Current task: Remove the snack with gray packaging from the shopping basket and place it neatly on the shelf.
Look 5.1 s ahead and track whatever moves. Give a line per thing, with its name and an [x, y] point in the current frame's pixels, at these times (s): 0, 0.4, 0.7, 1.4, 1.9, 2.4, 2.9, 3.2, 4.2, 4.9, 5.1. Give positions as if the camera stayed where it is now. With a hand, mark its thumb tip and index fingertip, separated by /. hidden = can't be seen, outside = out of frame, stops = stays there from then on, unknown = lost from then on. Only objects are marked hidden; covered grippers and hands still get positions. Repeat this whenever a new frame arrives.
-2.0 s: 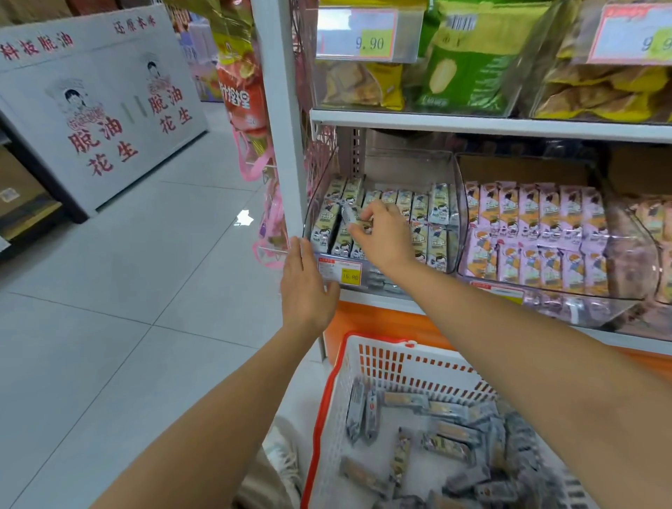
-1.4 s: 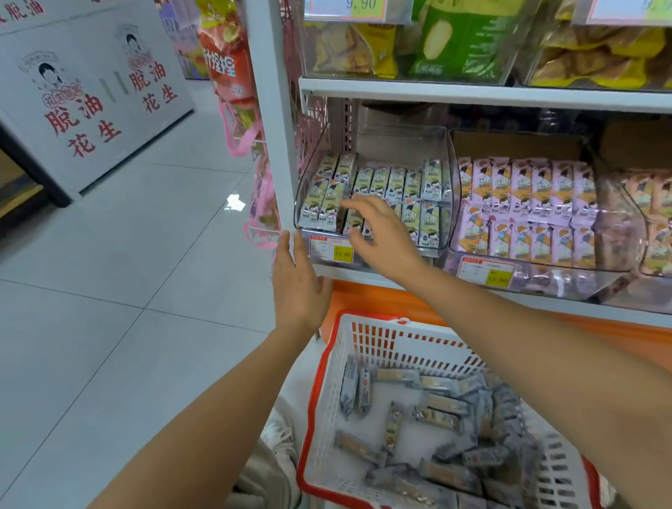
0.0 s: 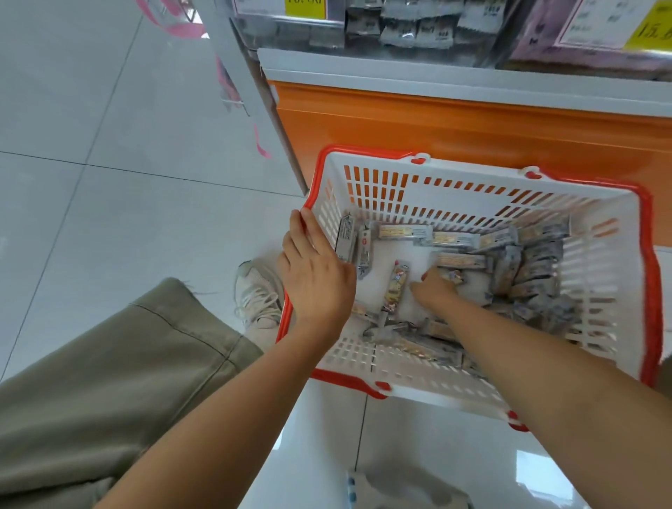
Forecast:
gray snack packet: [449, 277] [394, 250] [384, 33] outside outside outside stops
gray snack packet: [395, 288] [395, 288] [395, 288] [395, 288] [395, 288] [395, 288] [395, 288] [393, 289] [388, 225] outside outside
left hand: [342, 263]/[302, 215] [333, 251]/[291, 196] [288, 157]/[245, 59] outside outside outside [313, 215]/[309, 177] [325, 249]/[302, 198] [313, 239]/[304, 191] outside outside
right hand: [409, 280]/[430, 272] [408, 255]/[401, 254] [415, 108]/[392, 99] outside outside outside [402, 177]/[386, 173] [401, 276]/[396, 254] [395, 247]/[379, 234] outside outside

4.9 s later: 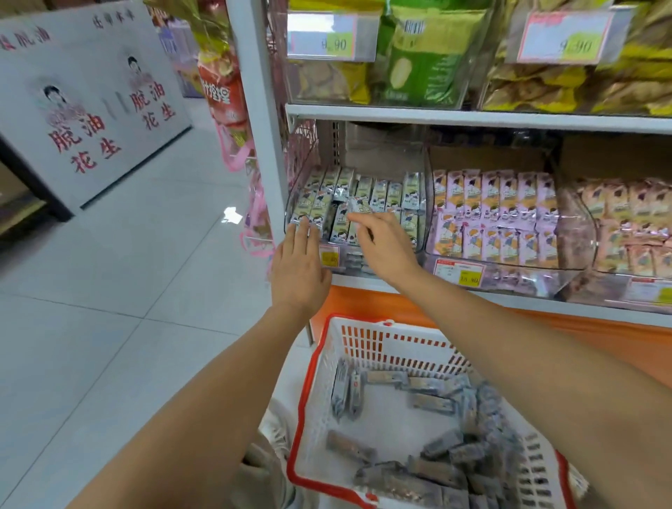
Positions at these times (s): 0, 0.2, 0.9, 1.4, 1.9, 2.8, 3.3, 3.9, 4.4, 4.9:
gray snack packet: [357, 211] [348, 208] [335, 214] stops
gray snack packet: [351, 447] [351, 447] [351, 447] [351, 447] [346, 443] [378, 380] [379, 364] [369, 266] [370, 190] [358, 187]
left hand: [323, 258]/[312, 218] [321, 250]/[309, 216] [318, 279]/[318, 244] [336, 371]/[325, 339] [324, 393]/[314, 358] [351, 372]/[350, 360] [357, 358]/[350, 353] [348, 272]/[335, 250] [337, 221]/[332, 204] [335, 223]/[332, 209]
right hand: [359, 222]/[348, 211] [348, 215]/[340, 204] [355, 238]/[345, 228] [385, 390]/[377, 377] [355, 468]/[348, 454] [395, 373]/[382, 376] [396, 358]/[389, 361] [380, 290]/[367, 266] [363, 203]/[366, 173] [352, 200]/[360, 175]

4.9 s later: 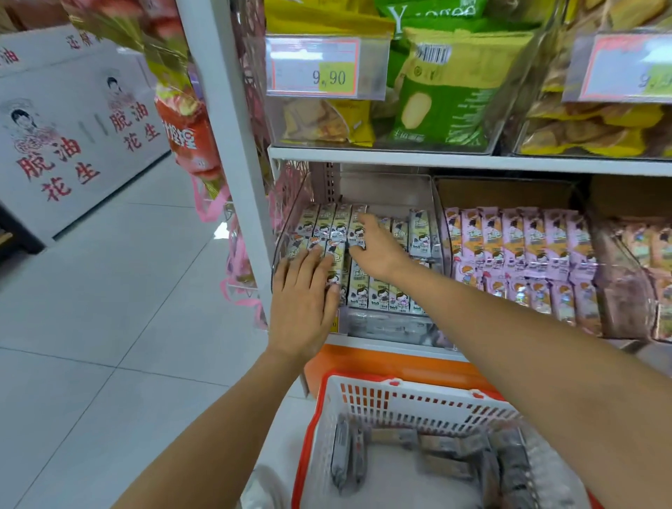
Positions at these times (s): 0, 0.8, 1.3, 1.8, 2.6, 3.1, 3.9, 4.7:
gray snack packet: [394, 436] [394, 436] [394, 436] [386, 438] [392, 426] [378, 388] [359, 261] [350, 267]
left hand: [332, 281]/[328, 259] [326, 447]/[321, 408] [332, 466]/[311, 425] [333, 464]/[310, 427] [354, 439]/[350, 423] [349, 368]/[343, 372] [332, 312]/[323, 270] [333, 312]/[321, 271]
right hand: [351, 246]/[359, 215] [385, 410]/[372, 410] [404, 464]/[396, 437] [397, 475]/[399, 462] [409, 429]/[389, 430] [387, 440]/[380, 402] [360, 276]/[369, 261] [350, 284]/[352, 268]

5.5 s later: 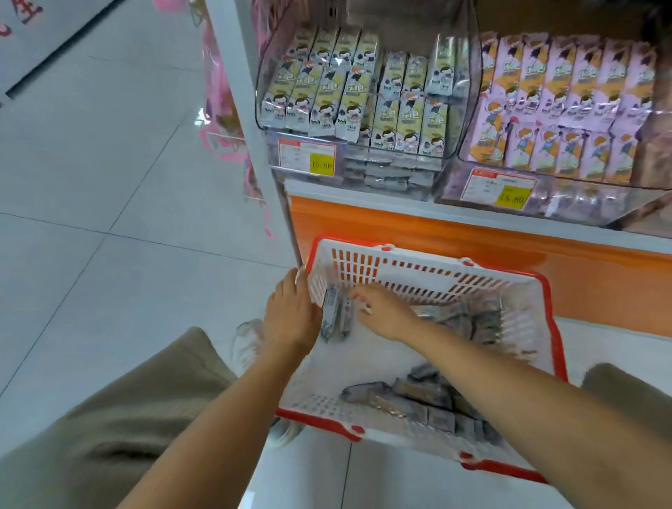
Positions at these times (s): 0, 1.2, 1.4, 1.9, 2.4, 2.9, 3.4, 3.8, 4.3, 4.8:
gray snack packet: [345, 316] [371, 312] [369, 290] [370, 210] [396, 74] [410, 61] [410, 68] [416, 64] stops
left hand: [312, 296]/[301, 264] [312, 306]/[296, 272] [326, 291]/[322, 278] [376, 203]/[357, 205] [404, 71]/[397, 89] [411, 47]/[400, 64] [413, 89]/[406, 57] [407, 76]/[416, 46] [392, 179]/[401, 168] [427, 335]/[430, 327]
right hand: [357, 306]/[348, 290] [373, 327]/[377, 315] [374, 308]/[380, 293] [394, 238]/[394, 215] [451, 112]/[462, 59] [434, 80]/[439, 66] [442, 75]/[438, 69] [442, 76]/[436, 64] [465, 190]/[445, 196] [520, 330]/[538, 294]

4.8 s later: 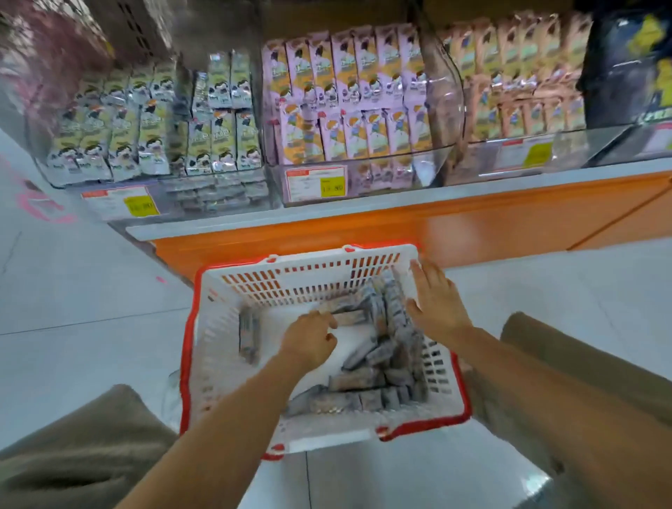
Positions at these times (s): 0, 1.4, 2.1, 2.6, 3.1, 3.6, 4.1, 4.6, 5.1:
gray snack packet: hidden [313, 312] [242, 235] [163, 124] [180, 64] [194, 79] stops
left hand: [330, 328]/[335, 319] [310, 295]/[317, 300] [224, 238]/[229, 251] [176, 121]/[168, 139] [187, 61]/[156, 81] [209, 104]/[192, 60] [202, 104]/[190, 66] [227, 157]/[235, 136] [390, 349]/[382, 343]
right hand: [408, 295]/[414, 258] [392, 301]/[395, 257] [285, 212]/[268, 195] [234, 100]/[213, 56] [223, 103]/[216, 70] [220, 103]/[214, 72] [220, 103]/[213, 70] [347, 167]/[338, 185] [424, 312]/[432, 275]

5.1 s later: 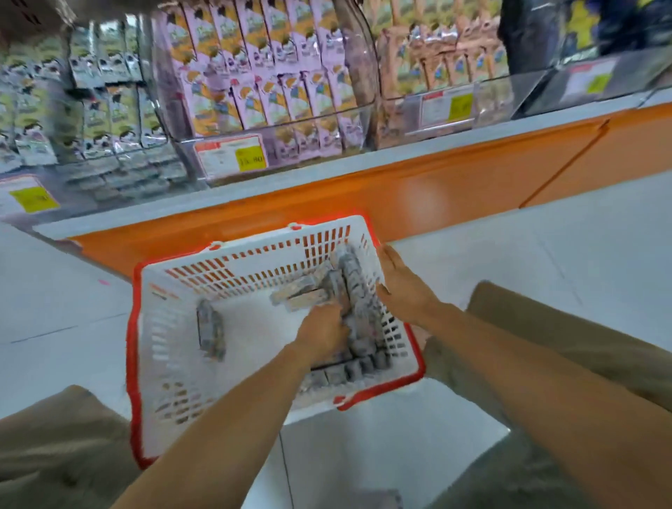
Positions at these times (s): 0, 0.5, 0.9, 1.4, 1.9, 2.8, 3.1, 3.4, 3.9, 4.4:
gray snack packet: hidden [366, 307] [340, 289] [263, 276] [213, 280] [113, 100] [143, 101] [145, 110] stops
left hand: [346, 322]/[339, 318] [378, 318]/[374, 314] [337, 289]/[334, 277] [233, 270]/[238, 263] [207, 293]/[216, 295] [115, 81]/[93, 95] [131, 86]/[132, 131] [101, 91]/[110, 87] [299, 279]/[304, 276] [365, 321]/[354, 307]
right hand: [375, 282]/[380, 244] [380, 279]/[380, 247] [377, 270]/[376, 249] [281, 292]/[277, 266] [231, 260]/[200, 240] [158, 112]/[135, 47] [157, 114]/[137, 42] [187, 118]/[162, 56] [360, 242]/[358, 209] [373, 286]/[379, 249]

